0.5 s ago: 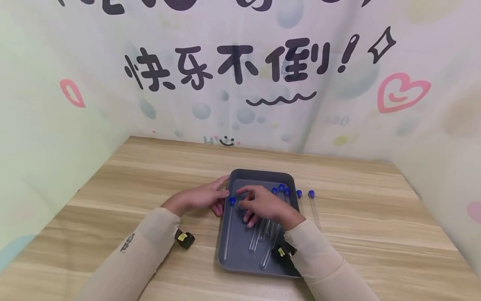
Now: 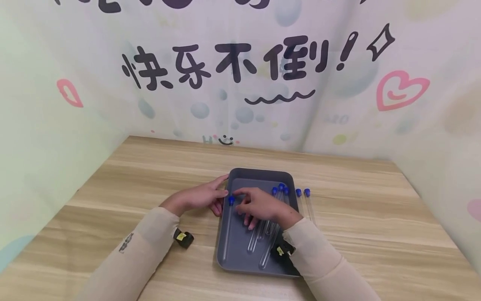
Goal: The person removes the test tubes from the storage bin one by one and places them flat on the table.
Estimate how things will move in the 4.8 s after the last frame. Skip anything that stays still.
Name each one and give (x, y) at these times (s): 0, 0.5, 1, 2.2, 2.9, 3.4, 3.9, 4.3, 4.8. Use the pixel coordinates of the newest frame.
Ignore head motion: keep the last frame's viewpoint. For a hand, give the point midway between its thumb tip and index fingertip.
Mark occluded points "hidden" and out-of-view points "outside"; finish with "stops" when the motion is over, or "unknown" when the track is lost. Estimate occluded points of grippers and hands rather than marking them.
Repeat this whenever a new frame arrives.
clear test tube with blue cap: (228, 228) (229, 232) (231, 235) (233, 233) (234, 232) (234, 232) (237, 228) (239, 224) (239, 218)
right hand: (233, 202) (231, 205) (232, 208) (233, 205) (233, 205) (232, 208) (234, 203) (236, 198) (235, 191)

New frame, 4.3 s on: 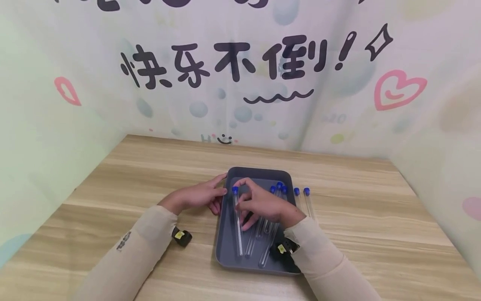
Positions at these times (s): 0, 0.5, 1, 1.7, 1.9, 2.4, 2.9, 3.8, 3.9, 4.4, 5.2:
clear test tube with blue cap: (238, 222) (237, 216) (244, 207) (260, 198) (271, 197) (292, 200) (303, 205) (315, 206) (317, 206) (320, 209) (321, 210)
right hand: (234, 196) (234, 190) (239, 179) (254, 169) (264, 169) (285, 173) (295, 181) (308, 182) (310, 182) (314, 185) (314, 189)

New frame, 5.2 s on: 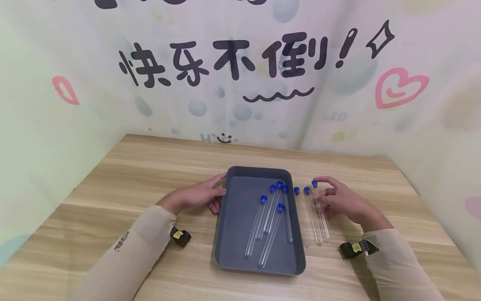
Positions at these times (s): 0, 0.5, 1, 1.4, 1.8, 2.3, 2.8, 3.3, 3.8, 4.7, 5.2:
right hand: (314, 189) (313, 190) (312, 191) (312, 193) (311, 194) (312, 196) (313, 193) (314, 187) (307, 186) (278, 178) (261, 177)

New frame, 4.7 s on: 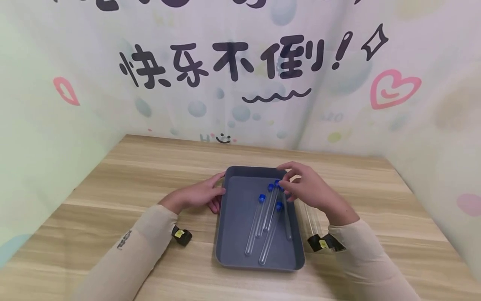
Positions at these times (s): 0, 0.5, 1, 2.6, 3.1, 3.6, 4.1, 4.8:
clear test tube with blue cap: (255, 225) (255, 225) (255, 225) (254, 228) (250, 233) (249, 231) (245, 232) (244, 231)
right hand: (276, 176) (260, 176) (254, 176) (260, 193) (255, 199) (251, 200) (244, 204) (239, 205)

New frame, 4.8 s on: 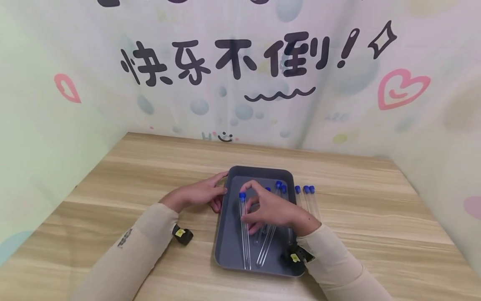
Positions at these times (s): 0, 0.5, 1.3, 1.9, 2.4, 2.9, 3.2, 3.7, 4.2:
clear test tube with blue cap: (245, 232) (248, 224) (258, 210) (281, 201) (303, 201) (316, 208) (321, 209) (325, 210) (328, 212)
right hand: (240, 205) (243, 197) (252, 182) (275, 173) (297, 174) (309, 182) (312, 185) (316, 184) (320, 186)

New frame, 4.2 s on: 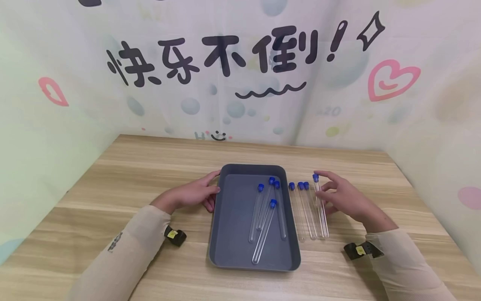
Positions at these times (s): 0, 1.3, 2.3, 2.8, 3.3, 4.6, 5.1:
right hand: (313, 181) (313, 190) (313, 186) (301, 183) (281, 179) (254, 175) (259, 174)

